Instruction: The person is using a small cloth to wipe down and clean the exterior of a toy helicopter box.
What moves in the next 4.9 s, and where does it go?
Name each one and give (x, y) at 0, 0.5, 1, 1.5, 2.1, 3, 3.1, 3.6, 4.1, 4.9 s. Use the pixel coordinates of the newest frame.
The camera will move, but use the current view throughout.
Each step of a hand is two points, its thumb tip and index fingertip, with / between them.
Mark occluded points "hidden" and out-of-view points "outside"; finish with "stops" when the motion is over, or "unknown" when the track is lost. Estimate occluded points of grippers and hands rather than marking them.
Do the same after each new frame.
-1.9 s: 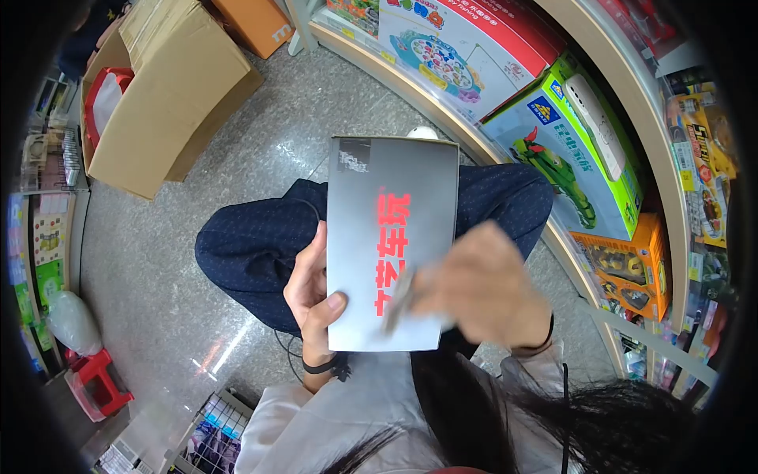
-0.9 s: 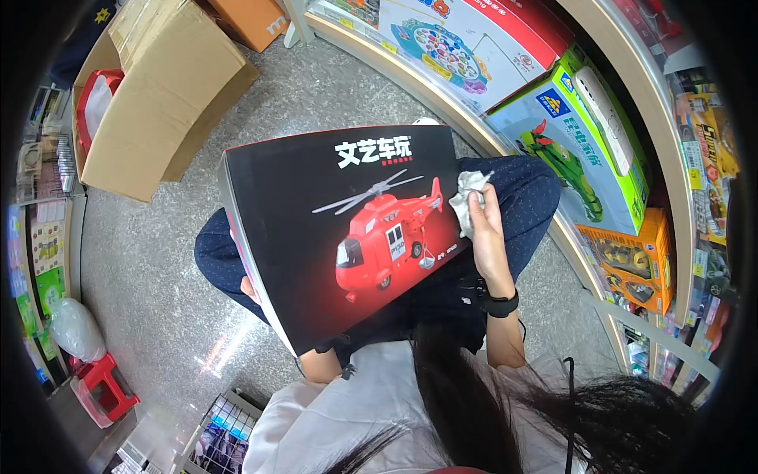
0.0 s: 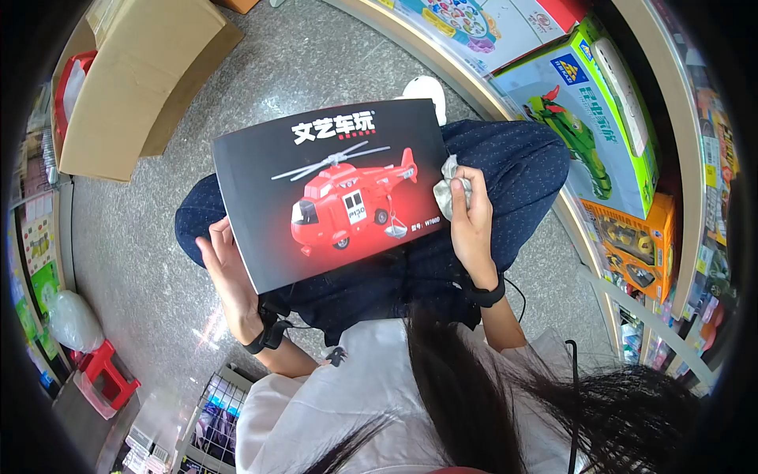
toy helicopter box: (335, 193) (337, 203) (322, 205) (324, 207) (327, 201) (333, 199) (332, 199) (335, 201) (337, 208) (332, 201)
small gray-white cloth: (450, 187) (434, 150) (267, 151) (246, 155) (249, 198) (296, 203) (297, 254) (340, 163) (426, 140) (443, 155)
left hand: (201, 235)/(232, 207) (254, 232)/(227, 195) (234, 227)/(229, 192) (236, 226)/(231, 193) (229, 224)/(236, 195) (247, 224)/(235, 194) (248, 225)/(236, 195) (250, 232)/(235, 200) (258, 243)/(238, 208) (246, 235)/(237, 205)
right hand: (456, 178)/(450, 176) (426, 141)/(432, 129) (254, 154)/(260, 127) (255, 162)/(244, 140) (273, 209)/(263, 203) (318, 223)/(308, 211) (321, 264)/(308, 251) (353, 183)/(347, 175) (430, 123)/(429, 122) (448, 157)/(448, 152)

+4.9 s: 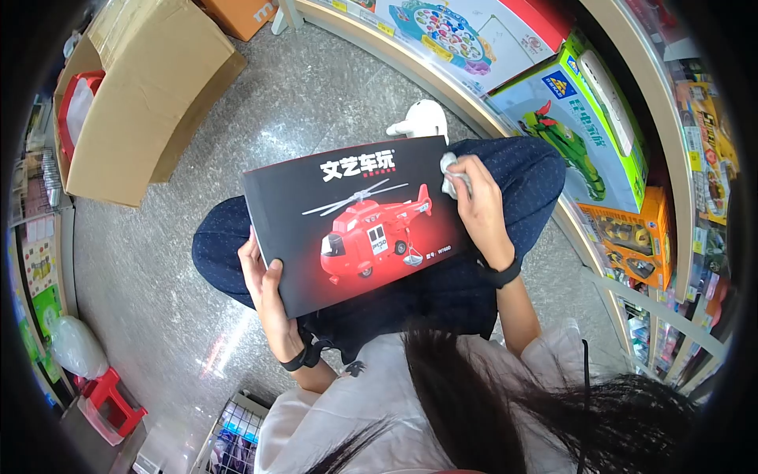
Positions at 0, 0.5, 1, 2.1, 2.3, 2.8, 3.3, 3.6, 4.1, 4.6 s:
toy helicopter box: (353, 222) (360, 223) (358, 221) (354, 221) (355, 220) (356, 220) (355, 223) (360, 224) (389, 236) (415, 232)
small gray-white cloth: (452, 174) (448, 163) (458, 249) (397, 221) (428, 157) (442, 168) (441, 218) (446, 260) (502, 179) (539, 175)
left hand: (272, 257)/(259, 228) (274, 259)/(261, 232) (267, 249)/(258, 223) (273, 257)/(259, 231) (272, 256)/(259, 231) (272, 256)/(260, 229) (273, 260)/(259, 230) (277, 260)/(261, 228) (324, 327)/(248, 261) (323, 264)/(269, 225)
right hand: (456, 176)/(457, 171) (456, 167)/(455, 163) (457, 252)/(457, 244) (419, 223)/(411, 220) (432, 175)/(425, 163) (451, 177)/(445, 169) (456, 220)/(451, 211) (457, 257)/(454, 250) (501, 195)/(504, 185) (540, 180)/(541, 175)

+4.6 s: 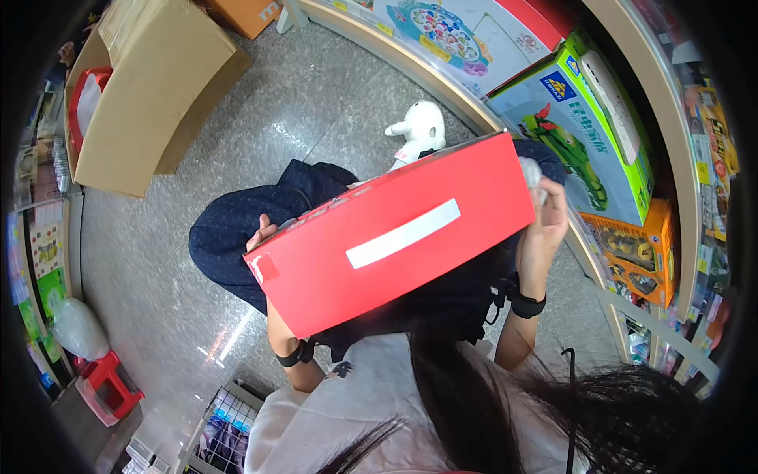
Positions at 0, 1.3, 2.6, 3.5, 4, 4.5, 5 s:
toy helicopter box: (397, 235) hidden (387, 226) (383, 206) (442, 225) (404, 212) (365, 243)
small gray-white cloth: (532, 181) (365, 219) (469, 197) (540, 154) (575, 132) (528, 155) (422, 171)
right hand: (533, 187)/(534, 181) (378, 252)/(365, 230) (482, 203)/(480, 193) (494, 142)/(485, 132) (596, 152)/(576, 136) (549, 149)/(529, 134) (442, 193)/(436, 176)

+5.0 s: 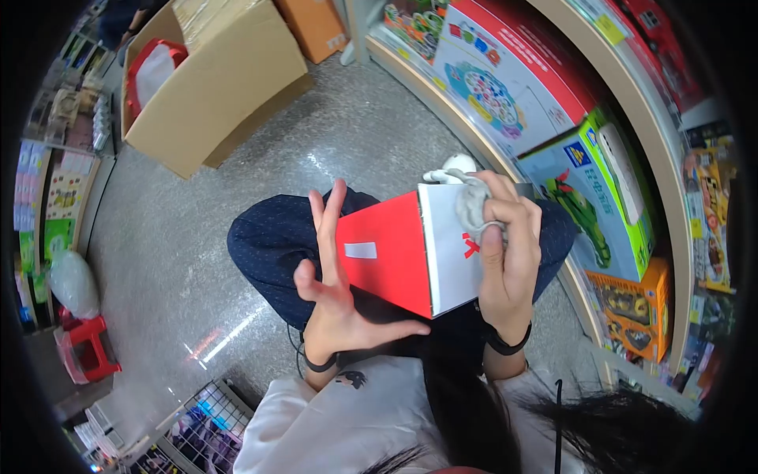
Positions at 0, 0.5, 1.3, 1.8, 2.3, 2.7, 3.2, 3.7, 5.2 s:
toy helicopter box: (426, 249) (472, 261) (466, 251) (405, 205) (364, 240) (412, 245) (420, 244) (421, 259) hidden
small gray-white cloth: (473, 205) (534, 209) (486, 284) (548, 229) (531, 210) (519, 199) (508, 188) (565, 216) (310, 257)
left hand: (433, 327)/(304, 248) (447, 269)/(392, 236) (438, 271)/(351, 227) (379, 281)/(240, 234) (242, 300)/(234, 237) (273, 285)/(274, 255) (362, 281)/(312, 224) (334, 257)/(284, 212) unknown
right hand: (485, 222)/(481, 211) (529, 226)/(537, 217) (485, 303)/(496, 297) (557, 223)/(552, 220) (493, 234)/(479, 216) (541, 248)/(536, 220) (530, 247)/(526, 226) (570, 216)/(576, 204) (334, 277)/(326, 254)

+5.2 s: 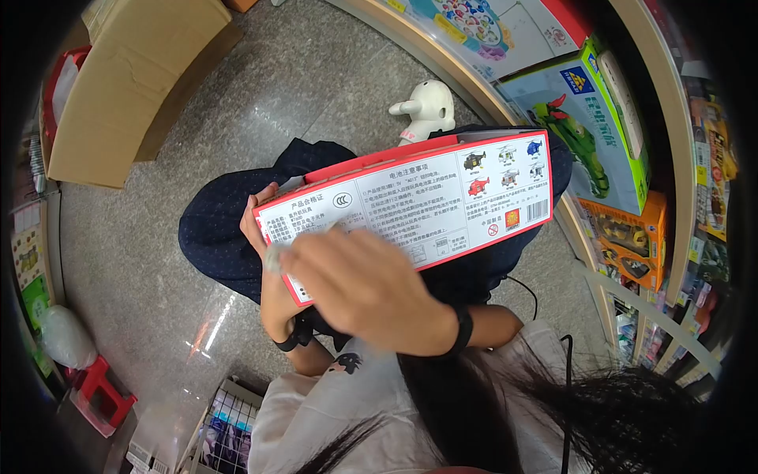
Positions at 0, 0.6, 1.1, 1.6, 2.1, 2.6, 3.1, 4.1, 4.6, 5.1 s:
toy helicopter box: hidden (404, 213) (404, 212) (411, 237) outside hidden hidden (303, 4) (295, 32) (308, 25)
small gray-white cloth: (277, 258) (315, 251) (380, 246) (564, 185) (669, 322) hidden hidden (553, 25) (535, 30) (562, 35)
right hand: (315, 275)/(297, 250) (341, 282)/(322, 258) (389, 248)/(387, 240) (575, 183)/(565, 166) (679, 337)/(700, 288) unknown

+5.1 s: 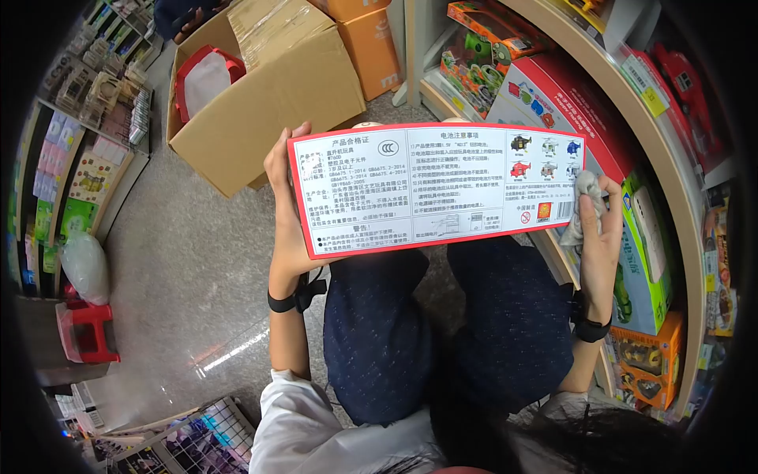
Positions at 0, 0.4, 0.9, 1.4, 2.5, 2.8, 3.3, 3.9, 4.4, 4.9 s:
toy helicopter box: (438, 187) (443, 186) (448, 198) (481, 348) (421, 253) (405, 256) (408, 259) (417, 253) (421, 248) (418, 246)
small gray-white cloth: (585, 201) (594, 199) (627, 213) (662, 302) (571, 240) (559, 246) (489, 217) (441, 247) (455, 271) (528, 239)
left hand: (374, 247)/(282, 130) (374, 242)/(268, 120) (343, 204)/(205, 120) (192, 316)/(195, 247) (371, 319)/(295, 233) (357, 308)/(285, 234) (370, 296)/(309, 231) (385, 292)/(323, 225) (379, 293)/(312, 225) (369, 298)/(298, 230)
right hand: (585, 196)/(591, 183) (594, 192)/(600, 179) (626, 204)/(635, 183) (661, 296)/(673, 272) (566, 238)/(575, 226) (557, 242)/(559, 231) (482, 220)/(490, 206) (434, 252)/(437, 238) (458, 264)/(467, 255) (531, 230)/(535, 224)

